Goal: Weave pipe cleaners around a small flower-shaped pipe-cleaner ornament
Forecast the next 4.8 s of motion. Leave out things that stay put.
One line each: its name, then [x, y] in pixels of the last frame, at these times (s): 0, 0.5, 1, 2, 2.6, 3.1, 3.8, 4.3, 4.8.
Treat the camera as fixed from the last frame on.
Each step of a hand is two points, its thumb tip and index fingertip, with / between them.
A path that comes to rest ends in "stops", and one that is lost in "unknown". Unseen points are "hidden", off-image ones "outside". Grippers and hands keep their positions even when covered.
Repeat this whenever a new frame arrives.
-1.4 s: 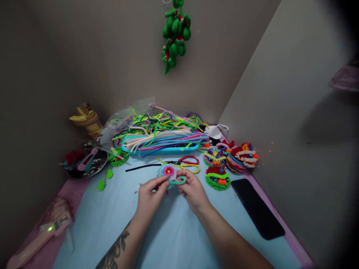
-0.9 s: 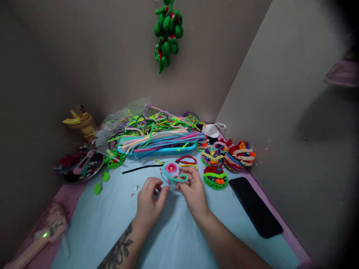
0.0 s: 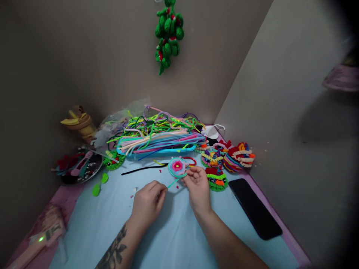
pink and teal pipe-cleaner flower ornament: [177, 167] [167, 178] [165, 178] [167, 177] [163, 178] [165, 177] [167, 177] [169, 179] [176, 172]
left hand: [165, 191]/[168, 194] [168, 188]/[168, 177] [168, 188]/[168, 181] [168, 189]/[169, 180] [166, 187]/[167, 183] [166, 186]/[162, 175] [165, 184]/[160, 174] [167, 187]/[162, 176] [166, 188]/[165, 178]
right hand: [183, 174]/[190, 171] [175, 180]/[180, 180] [175, 180]/[177, 178] [173, 182]/[175, 188] [177, 179]/[177, 180] [173, 181]/[172, 182] [175, 181]/[175, 179] [177, 179]/[179, 177] [184, 172]/[180, 176]

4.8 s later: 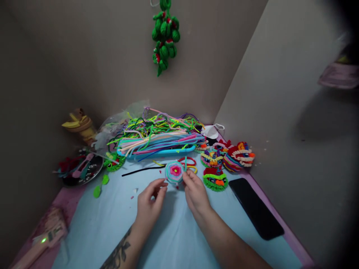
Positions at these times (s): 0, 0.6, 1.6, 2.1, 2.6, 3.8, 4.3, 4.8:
pink and teal pipe-cleaner flower ornament: [175, 172] [163, 175] [165, 176] [160, 174] [165, 177] [166, 177] [163, 176] [165, 178]
left hand: [166, 188]/[165, 178] [164, 185]/[163, 179] [164, 186]/[164, 180] [160, 183]/[160, 178] [164, 184]/[164, 179] [166, 185]/[166, 180] [163, 185]/[162, 180] [167, 188]/[167, 183]
right hand: [184, 172]/[180, 176] [176, 177]/[175, 178] [174, 184]/[173, 182] [184, 175]/[181, 174] [182, 179]/[175, 177] [171, 184]/[174, 173] [170, 192]/[166, 195] [174, 181]/[177, 178]

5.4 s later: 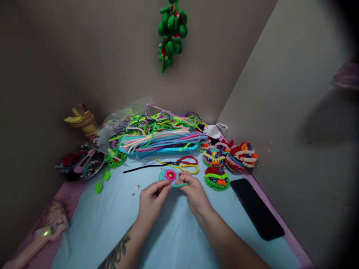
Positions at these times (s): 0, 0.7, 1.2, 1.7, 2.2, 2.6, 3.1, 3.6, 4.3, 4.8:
pink and teal pipe-cleaner flower ornament: [169, 176] [168, 175] [169, 175] [170, 175] [171, 177] [173, 178] [170, 174] [168, 174] [162, 173] [162, 175]
left hand: [170, 187]/[171, 183] [169, 184]/[168, 181] [170, 185]/[169, 182] [170, 184]/[167, 181] [171, 187]/[169, 184] [171, 188]/[169, 183] [170, 191]/[171, 183] [168, 187]/[169, 184] [161, 183]/[160, 179] [165, 185]/[165, 182]
right hand: [176, 181]/[178, 185] [182, 176]/[184, 180] [177, 178]/[178, 184] [179, 179]/[180, 178] [181, 177]/[183, 178] [182, 175]/[182, 179] [180, 175]/[179, 178] [175, 179]/[171, 177] [175, 186]/[169, 178] [172, 183]/[169, 179]

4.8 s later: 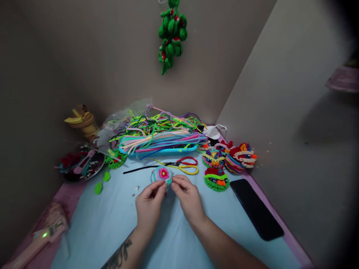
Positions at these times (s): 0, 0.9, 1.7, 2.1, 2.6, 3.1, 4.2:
pink and teal pipe-cleaner flower ornament: [162, 176] [167, 177] stops
left hand: [166, 186]/[165, 183] [169, 189]/[168, 186] [167, 186]/[167, 182] [166, 183]/[165, 180] [173, 187]/[171, 178] stops
right hand: [172, 183]/[169, 180] [177, 182]/[176, 182] [175, 180]/[175, 183] [175, 183]/[176, 181] [178, 182]/[183, 182] [173, 190]/[173, 185] [176, 181]/[175, 181]

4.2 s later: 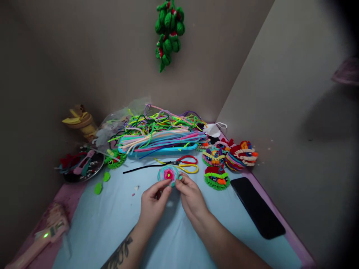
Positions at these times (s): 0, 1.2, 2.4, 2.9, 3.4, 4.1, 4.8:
pink and teal pipe-cleaner flower ornament: [168, 176] [165, 175] [162, 181] [165, 183] [147, 171] [157, 173] [163, 172]
long teal pipe cleaner: hidden hidden hidden hidden [135, 138] [199, 191] [198, 187]
left hand: [170, 188]/[170, 181] [165, 184]/[167, 180] [155, 186]/[157, 186] [160, 187]/[160, 186] [144, 174]/[144, 168] [158, 180]/[155, 172] [161, 179]/[160, 171]
right hand: [176, 180]/[175, 181] [173, 180]/[170, 182] [129, 146]/[129, 145] [67, 152]/[67, 151] [39, 249]/[51, 260] [169, 179]/[165, 179] [171, 176]/[170, 179]

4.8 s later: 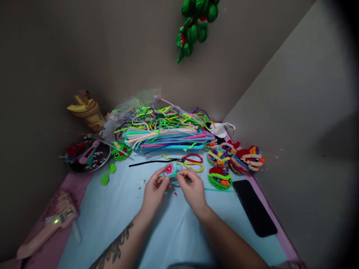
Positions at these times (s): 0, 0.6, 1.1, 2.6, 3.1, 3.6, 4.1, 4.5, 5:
pink and teal pipe-cleaner flower ornament: [171, 170] [167, 174] [168, 176] [166, 175] [167, 177] [170, 170] [169, 169] [170, 170] [173, 171]
left hand: [170, 177]/[167, 168] [169, 181]/[171, 178] [171, 187]/[177, 182] [171, 182]/[170, 181] [165, 179]/[160, 172] [168, 178]/[160, 165] [168, 178]/[161, 164] stops
right hand: [179, 174]/[178, 177] [176, 180]/[175, 183] [176, 178]/[176, 181] [174, 183]/[170, 186] [175, 178]/[176, 180] [179, 176]/[179, 174] [179, 178]/[174, 173] [180, 177]/[177, 177] [182, 180]/[179, 185]

